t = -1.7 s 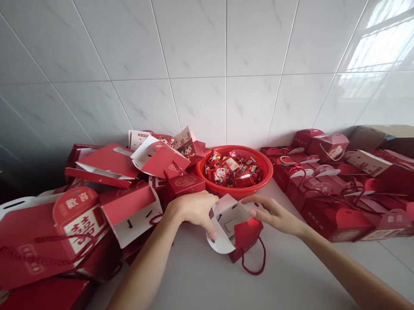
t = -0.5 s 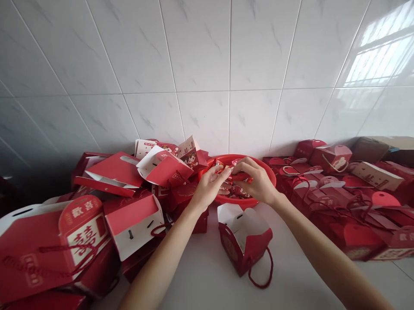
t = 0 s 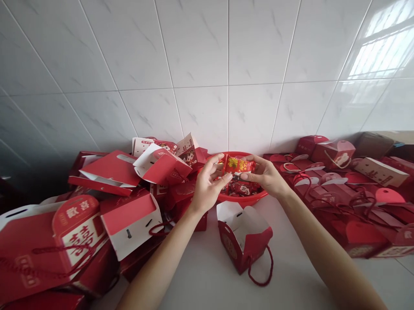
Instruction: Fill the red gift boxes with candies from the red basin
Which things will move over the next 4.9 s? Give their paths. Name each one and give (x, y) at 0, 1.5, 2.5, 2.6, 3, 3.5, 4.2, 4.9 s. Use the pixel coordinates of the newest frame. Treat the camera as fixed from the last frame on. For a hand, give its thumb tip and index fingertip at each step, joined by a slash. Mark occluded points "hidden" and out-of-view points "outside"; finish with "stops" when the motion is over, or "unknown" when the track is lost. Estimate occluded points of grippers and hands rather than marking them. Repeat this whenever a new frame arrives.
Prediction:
red and yellow candy packets: (237, 164) (229, 176) (228, 175) (228, 175) (229, 175) (228, 173) (230, 173) (241, 214)
left hand: (233, 173)/(223, 155) (224, 170)/(223, 176) (222, 168)/(221, 170) (223, 168)/(221, 170) (223, 168)/(222, 171) (225, 168)/(221, 173) (228, 169)/(226, 172) (230, 233)/(226, 233)
right hand: (241, 175)/(241, 164) (245, 174)/(246, 172) (243, 185)/(242, 185) (241, 180)/(241, 181) (240, 172)/(245, 174) (248, 175)/(258, 176) (235, 183)/(240, 191) (244, 209)/(245, 202)

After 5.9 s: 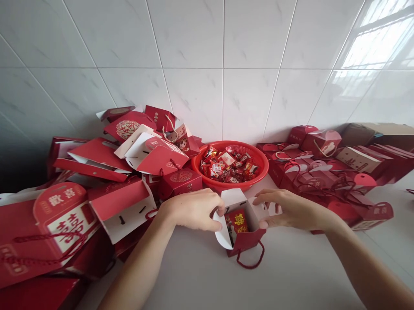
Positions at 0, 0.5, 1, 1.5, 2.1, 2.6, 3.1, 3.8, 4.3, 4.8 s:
red gift box with cord handles and round emblem: (241, 226) (246, 235) (243, 236) (239, 234) (241, 230) (244, 224) (247, 220) (335, 181) (413, 207) (375, 199)
left hand: (217, 226)/(222, 221) (222, 237)/(228, 218) (226, 232)/(230, 225) (239, 237)/(244, 214) (246, 230)/(237, 207) (251, 223)/(238, 201) (255, 186)/(254, 169) (238, 168)/(228, 191) (229, 159)/(224, 177) (234, 173)/(233, 182)
right hand: (257, 227)/(250, 209) (254, 223)/(249, 200) (248, 231)/(252, 227) (252, 214)/(252, 213) (250, 213)/(259, 222) (255, 210)/(261, 216) (243, 200)/(247, 201) (385, 134)/(380, 137) outside (384, 170)/(381, 171)

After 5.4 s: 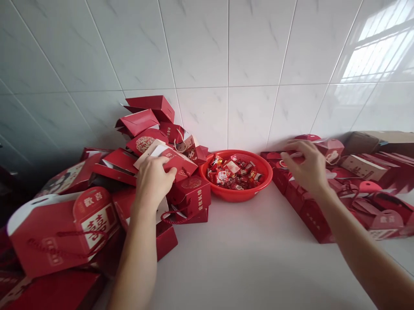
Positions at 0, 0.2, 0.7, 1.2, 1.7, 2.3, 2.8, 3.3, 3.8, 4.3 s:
red gift box with white double-happiness panel: (171, 163) (182, 158) (247, 184) (255, 211) (239, 220) (240, 219) (241, 226) (239, 226) (240, 224) (237, 223)
left hand: (173, 165)/(173, 159) (182, 156)/(188, 153) (230, 184)/(245, 193) (229, 211)/(242, 227) (232, 205)/(225, 217) (251, 242)/(242, 207) (249, 262)/(239, 211) (252, 267)/(237, 219) (255, 256)/(248, 224) (232, 184)/(234, 180)
right hand: (285, 153)/(284, 152) (261, 154)/(259, 152) (253, 174)/(251, 163) (268, 192)/(253, 174) (248, 209)/(249, 208) (252, 239)/(242, 208) (252, 196)/(244, 186) (244, 176)/(239, 175) (233, 177)/(231, 175) (234, 169)/(235, 169)

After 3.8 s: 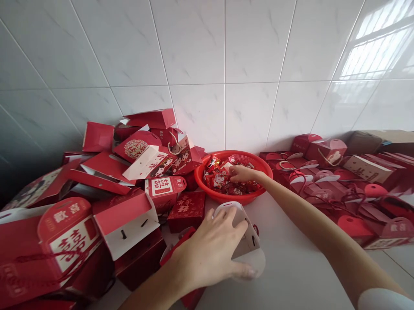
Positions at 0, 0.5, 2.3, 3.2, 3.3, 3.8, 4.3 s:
left hand: (257, 277)/(248, 236) (230, 192)/(232, 186) (223, 180)/(223, 167) (224, 181)/(224, 169) (224, 182)/(224, 169) (227, 185)/(226, 171) (226, 187)/(227, 171)
right hand: (231, 180)/(229, 178) (232, 172)/(233, 172) (239, 172)/(242, 172) (244, 173)/(247, 171) (244, 172)/(247, 169) (253, 180)/(249, 175) (257, 189)/(247, 182)

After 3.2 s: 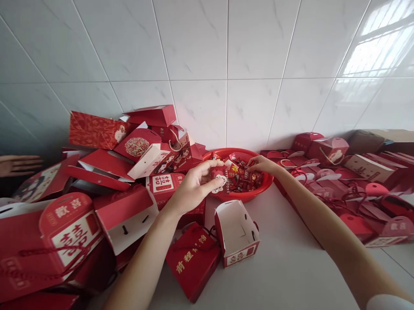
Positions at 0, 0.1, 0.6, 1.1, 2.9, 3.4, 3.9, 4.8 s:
left hand: (226, 178)/(226, 166) (226, 179)/(226, 166) (229, 182)/(228, 168) (228, 184)/(229, 168) (223, 233)/(231, 205) (229, 227)/(233, 204) (242, 219)/(236, 214) (241, 232)/(237, 229)
right hand: (245, 171)/(248, 169) (245, 169)/(248, 167) (253, 178)/(250, 173) (258, 187)/(247, 180) unknown

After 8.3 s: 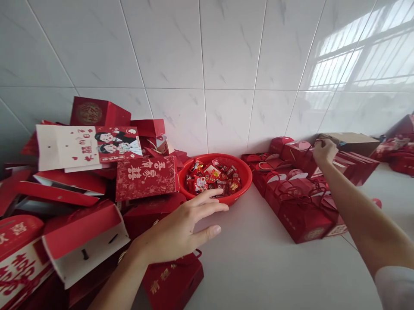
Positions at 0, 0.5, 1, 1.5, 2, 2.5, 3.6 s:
red gift box with white double-happiness panel: hidden (309, 158) (308, 170) stops
dark red gift box with gold lettering: (175, 280) (175, 280) (175, 280) (171, 284) (214, 302) (216, 240) (221, 240)
left hand: (219, 228)/(228, 210) (218, 231)/(226, 212) (200, 213)/(213, 202) (191, 209)/(202, 207) (195, 219)/(199, 217) (197, 230)/(207, 228) (207, 238)/(214, 224)

